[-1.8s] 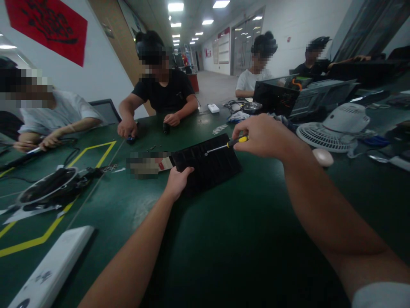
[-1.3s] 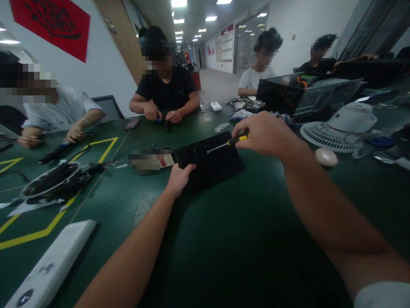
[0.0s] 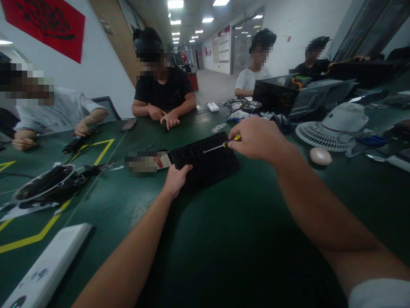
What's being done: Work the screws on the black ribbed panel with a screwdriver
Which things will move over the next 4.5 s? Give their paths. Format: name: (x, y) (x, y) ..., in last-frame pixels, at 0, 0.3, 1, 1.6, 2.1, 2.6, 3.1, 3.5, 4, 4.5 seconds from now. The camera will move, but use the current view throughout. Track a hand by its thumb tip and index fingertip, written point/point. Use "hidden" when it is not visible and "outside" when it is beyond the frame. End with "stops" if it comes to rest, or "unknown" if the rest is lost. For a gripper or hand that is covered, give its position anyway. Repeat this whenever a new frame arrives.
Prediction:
yellow and black screwdriver: (226, 144) (226, 146) (226, 142) (226, 142) (230, 142) (226, 143) (225, 146) (224, 147) (231, 143) (260, 139)
right hand: (231, 142)/(230, 141) (230, 143)/(234, 143) (234, 142)/(229, 137) (233, 144)/(229, 141) (233, 141)/(235, 141) (230, 144)/(231, 141) (230, 145)/(228, 143) (231, 147)/(228, 143) (234, 148)/(237, 142) (254, 143)/(254, 140)

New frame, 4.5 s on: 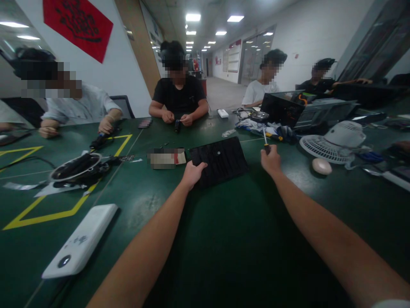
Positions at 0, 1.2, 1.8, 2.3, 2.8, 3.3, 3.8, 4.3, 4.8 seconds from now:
yellow and black screwdriver: (266, 146) (266, 152) (266, 152) (266, 152) (261, 113) (261, 150) (242, 146) stops
right hand: (261, 149)/(261, 147) (259, 158)/(265, 159) (259, 159)/(264, 160) (261, 159)/(269, 154) (261, 123)/(261, 117) (270, 151)/(263, 148) (248, 147)/(240, 144) stops

